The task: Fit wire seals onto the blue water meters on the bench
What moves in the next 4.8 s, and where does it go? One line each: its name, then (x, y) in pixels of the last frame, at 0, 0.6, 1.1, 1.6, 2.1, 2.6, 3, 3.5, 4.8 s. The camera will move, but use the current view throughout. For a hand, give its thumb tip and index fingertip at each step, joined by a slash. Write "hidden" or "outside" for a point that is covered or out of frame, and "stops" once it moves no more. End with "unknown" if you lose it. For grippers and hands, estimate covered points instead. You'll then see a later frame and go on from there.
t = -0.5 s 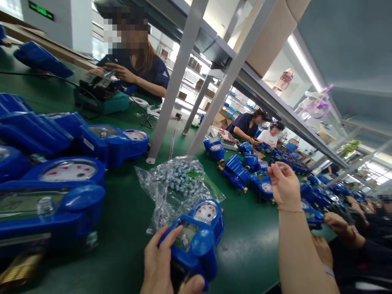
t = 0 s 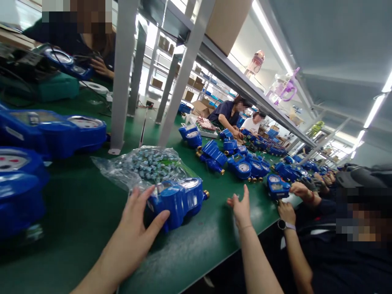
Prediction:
light blue seal with green wire: (239, 179) (236, 207) stops
light blue seal with green wire: hidden (260, 273) (186, 264) (173, 228) (162, 240) (172, 229) (170, 228) (166, 243) (189, 269)
left hand: (162, 212)/(151, 190) outside (150, 257)/(163, 257) (159, 247)/(167, 252) (160, 245)/(169, 251) (164, 248)/(173, 246) (163, 246)/(170, 249) (165, 261)/(166, 281) (171, 280)/outside

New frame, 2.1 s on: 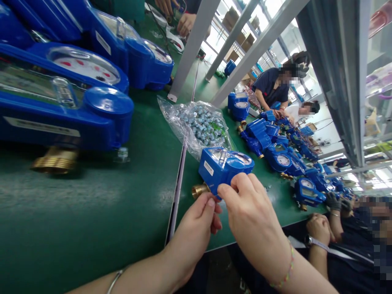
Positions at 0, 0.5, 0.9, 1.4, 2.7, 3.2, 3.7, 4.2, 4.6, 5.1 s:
light blue seal with green wire: (219, 196) (232, 191) (229, 189) (222, 199) (250, 235) (245, 236) (237, 237) (232, 235) (230, 233) (229, 231)
left hand: (215, 199)/(222, 207) (218, 202)/(224, 204) (218, 200)/(223, 206) (221, 215)/(219, 231) (232, 236)/(225, 248) (226, 234)/(225, 248) (229, 231)/(224, 229) (237, 233)/(237, 237) (233, 226)/(233, 234) (233, 227)/(231, 243)
right hand: (231, 198)/(225, 204) (245, 194)/(237, 201) (240, 194)/(233, 201) (234, 209)/(221, 192) (255, 250)/(247, 229) (241, 252)/(246, 231) (232, 258)/(240, 232) (229, 247)/(231, 236) (233, 236)/(220, 259) (229, 243)/(224, 240)

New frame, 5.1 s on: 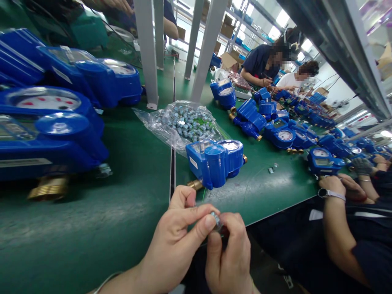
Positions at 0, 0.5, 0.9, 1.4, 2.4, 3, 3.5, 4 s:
light blue seal with green wire: (216, 220) (216, 220) (216, 219) (217, 212) (209, 215) (209, 208) (208, 202) (209, 197)
left hand: (215, 216)/(219, 231) (215, 218)/(216, 241) (214, 216)/(216, 235) (213, 212)/(217, 223) (208, 202)/(204, 223) (210, 195)/(205, 214) (210, 190)/(210, 205) (212, 186)/(212, 201)
right hand: (217, 232)/(212, 229) (217, 228)/(207, 236) (216, 222)/(203, 232) (217, 213)/(204, 223) (213, 212)/(202, 229) (207, 217)/(207, 208) (209, 206)/(204, 209) (212, 199)/(206, 203)

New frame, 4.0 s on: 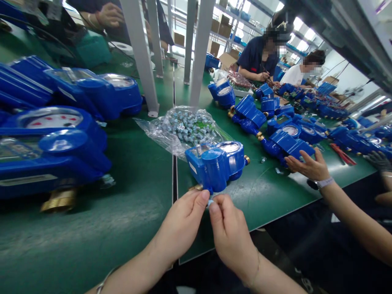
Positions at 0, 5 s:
blue water meter: (49, 154) (234, 180)
right hand: (213, 205)/(208, 209) (254, 187)/(248, 193)

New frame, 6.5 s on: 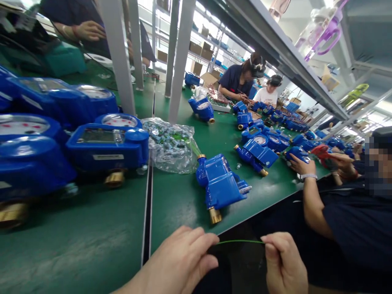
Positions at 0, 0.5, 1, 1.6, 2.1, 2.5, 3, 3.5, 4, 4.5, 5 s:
light blue seal with green wire: (262, 243) (226, 235) (240, 201) (228, 207) (233, 222) (236, 230) (232, 241) (228, 241) (226, 244) (224, 243) (218, 245)
left hand: (212, 254)/(218, 254) (212, 228)/(212, 237) (203, 208)/(208, 206) (207, 208)/(212, 199) (178, 243)/(177, 261) (206, 253)/(202, 270) (214, 238)/(210, 249) (212, 239)/(207, 250) (211, 241)/(207, 252) (211, 240)/(207, 251) (212, 237)/(209, 240)
right hand: (269, 248)/(262, 245) (233, 240)/(229, 231) (243, 205)/(243, 200) (230, 208)/(229, 204) (235, 231)/(232, 219) (241, 235)/(243, 226) (231, 255)/(236, 237) (227, 255)/(242, 228) (223, 261)/(240, 236) (223, 258)/(234, 239) (213, 263)/(234, 227)

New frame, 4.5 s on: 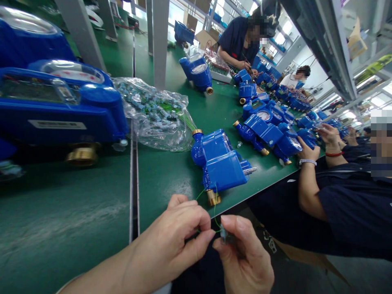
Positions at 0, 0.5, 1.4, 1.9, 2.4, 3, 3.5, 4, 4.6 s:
light blue seal with green wire: (223, 233) (216, 235) (213, 231) (211, 225) (211, 226) (208, 230) (208, 225) (210, 223) (229, 228)
left hand: (207, 229)/(202, 242) (209, 227)/(205, 228) (215, 233)/(218, 232) (212, 224)/(211, 242) (212, 223)/(209, 245) (205, 220)/(196, 226) (205, 221)/(199, 240) (208, 217)/(199, 239) (231, 218)/(213, 242)
right hand: (220, 246)/(235, 230) (210, 255)/(236, 216) (216, 245)/(214, 229) (212, 238)/(204, 235) (212, 240)/(210, 227) (213, 243)/(206, 241) (209, 226)/(204, 244) (212, 227)/(207, 233) (245, 224)/(247, 199)

